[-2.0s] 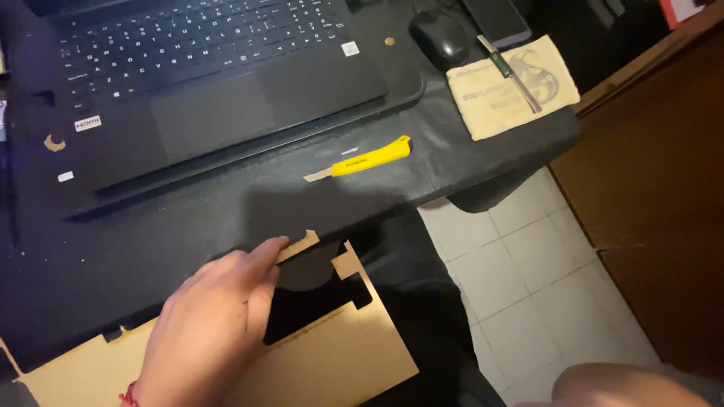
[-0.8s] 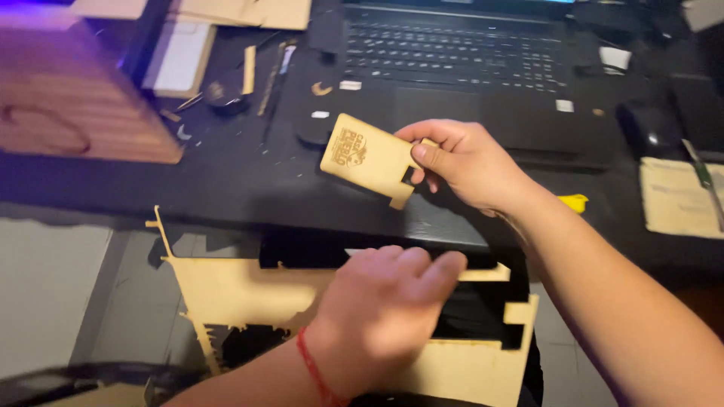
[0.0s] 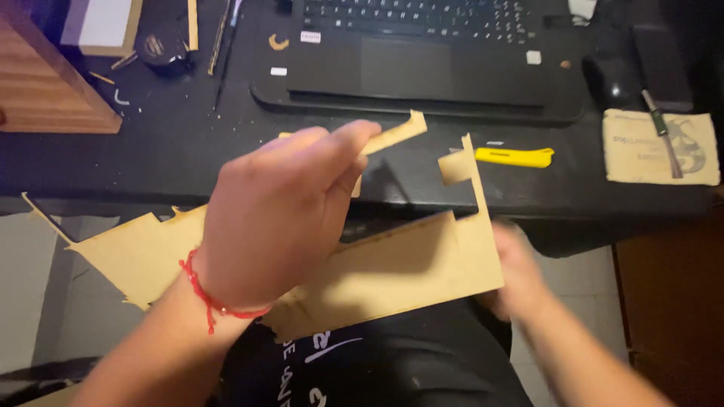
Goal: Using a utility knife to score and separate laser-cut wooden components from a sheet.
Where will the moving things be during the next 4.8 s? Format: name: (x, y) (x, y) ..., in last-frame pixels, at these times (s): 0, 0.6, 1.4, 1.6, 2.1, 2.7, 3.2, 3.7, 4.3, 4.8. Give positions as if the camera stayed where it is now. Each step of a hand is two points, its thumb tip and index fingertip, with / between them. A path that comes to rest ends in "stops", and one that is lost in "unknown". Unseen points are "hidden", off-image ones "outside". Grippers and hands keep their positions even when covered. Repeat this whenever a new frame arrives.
yellow utility knife: (506, 156) (506, 156) (506, 156) (506, 156) (506, 156) (506, 156) (506, 156) (506, 156) (506, 156) (484, 149)
small engraved wooden piece: (288, 137) (288, 137) (288, 137) (288, 137) (288, 137) (288, 137) (288, 137) (273, 152) (250, 152) (250, 152)
long laser-cut wooden panel: (379, 277) (516, 255) (538, 267) (544, 255) (656, 185) (471, 196) (422, 231) (440, 214) (434, 197) (408, 171)
left hand: (355, 165)/(371, 137) (438, 182)/(503, 135) (394, 228)/(416, 172) (394, 197)/(422, 143) (419, 154)/(429, 67) (316, 291)/(329, 276) (303, 202)/(313, 176) (268, 184)/(264, 148) (379, 254)/(385, 209) (375, 214)/(384, 192)
right hand: (452, 240)/(439, 236) (526, 262)/(516, 202) (565, 283)/(546, 214) (573, 274)/(536, 206) (607, 274)/(553, 193) (603, 202)/(566, 185) (492, 220)/(474, 213) (509, 194)/(492, 190) (504, 192)/(508, 185) (501, 157)/(486, 137)

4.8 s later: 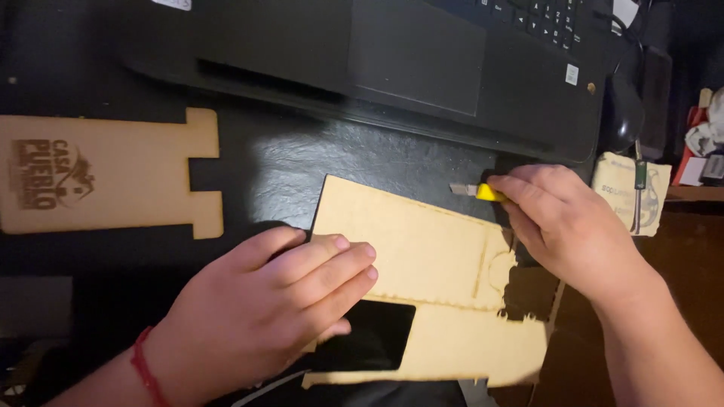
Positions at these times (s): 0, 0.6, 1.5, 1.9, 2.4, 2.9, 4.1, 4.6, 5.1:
yellow utility knife: (488, 192) (413, 204) (395, 195) (394, 196) (397, 198) (407, 200) (433, 209) (446, 213) (479, 224)
left hand: (354, 318)/(366, 271) (343, 292)/(368, 261) (333, 289)/(363, 256) (333, 290)/(363, 256) (332, 292)/(363, 255) (334, 292)/(362, 255) (323, 298)/(364, 255) (323, 300)/(364, 253) (327, 291)/(366, 254)
right hand: (505, 207)/(495, 178) (431, 219)/(411, 185) (428, 213)/(400, 180) (435, 220)/(400, 181) (470, 220)/(408, 184) (473, 225)/(419, 187) (510, 236)/(446, 199) (511, 233)/(460, 203) (537, 246)/(491, 212)

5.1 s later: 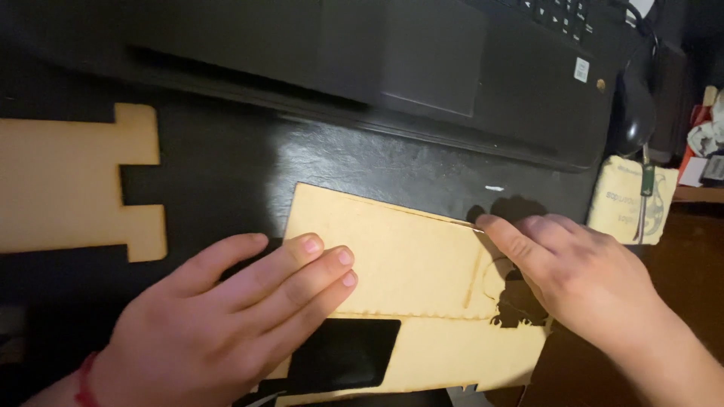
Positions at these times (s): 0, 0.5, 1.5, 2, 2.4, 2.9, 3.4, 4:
yellow utility knife: (476, 230) (516, 186) (542, 198) stops
long laser-cut wooden panel: (390, 258) (405, 267) (416, 377) outside outside (361, 365) outside outside
left hand: (297, 323)/(346, 275) (304, 326)/(347, 295) (292, 387)/outside outside outside (256, 369)/(282, 332) (234, 355)/(259, 313) (265, 365)/(283, 295)
right hand: (538, 255)/(489, 218) (534, 194)/(518, 170) (457, 305)/(499, 350) outside outside (621, 386)/(568, 360) outside (633, 387)/(594, 394)

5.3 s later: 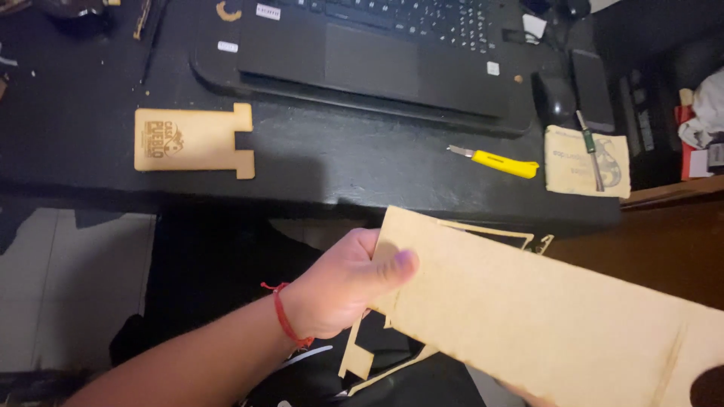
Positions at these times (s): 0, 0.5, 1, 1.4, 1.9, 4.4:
long laser-cut wooden panel: (543, 322) (575, 266) (359, 106) (421, 218) (556, 381) (504, 224)
jagged wooden scrap frame: hidden (436, 338) (492, 314) (572, 227) (415, 237) outside
left hand: (412, 261)/(444, 272) (369, 196)/(428, 170) (238, 153)/(271, 109) (244, 224)/(264, 161) (423, 305)/(447, 278) outside

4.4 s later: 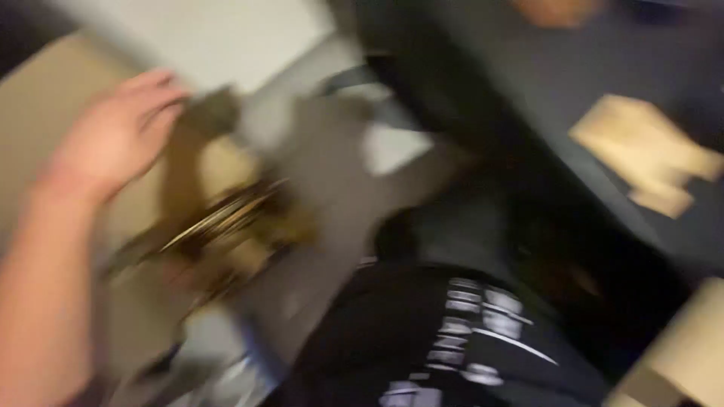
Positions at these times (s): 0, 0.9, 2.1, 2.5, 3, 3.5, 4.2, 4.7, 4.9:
yellow utility knife: outside outside outside outside outside (717, 329) (632, 376) (622, 354) (675, 348)
long laser-cut wooden panel: (684, 362) (702, 354) (575, 306) (602, 319) (557, 292) (533, 303) (591, 349) (583, 314) (598, 296)
left hand: (174, 112)/(188, 97) (633, 315)/(622, 332) (580, 310)/(585, 314) (529, 319)/(609, 259) (515, 328)/(570, 254) (509, 359)/(542, 271) (549, 373)/(563, 319) (608, 290)/(606, 297) (602, 285)/(607, 285)
right hand: (688, 338)/(708, 337) (672, 380)/(621, 376) (619, 303)/(590, 321) (599, 283)/(632, 306) outside outside (601, 353)/(597, 335) (592, 331)/(588, 314) (676, 340)/(646, 322)

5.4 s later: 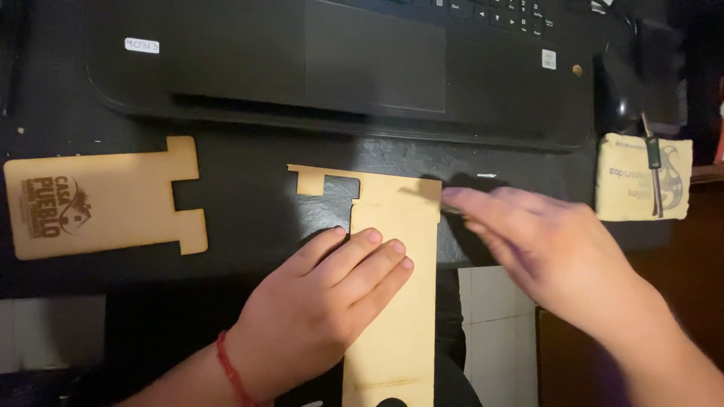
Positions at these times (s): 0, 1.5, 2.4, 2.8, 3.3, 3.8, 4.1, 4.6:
yellow utility knife: (443, 203) (380, 202) (378, 202) (378, 202) (385, 204) (390, 206) (396, 205) (425, 202)
right hand: (479, 230)/(453, 198) (427, 213)/(389, 190) (432, 212)/(387, 190) (432, 214)/(387, 192) (443, 214)/(393, 195) (452, 211)/(401, 194) (466, 209)/(407, 194) (477, 208)/(437, 192)

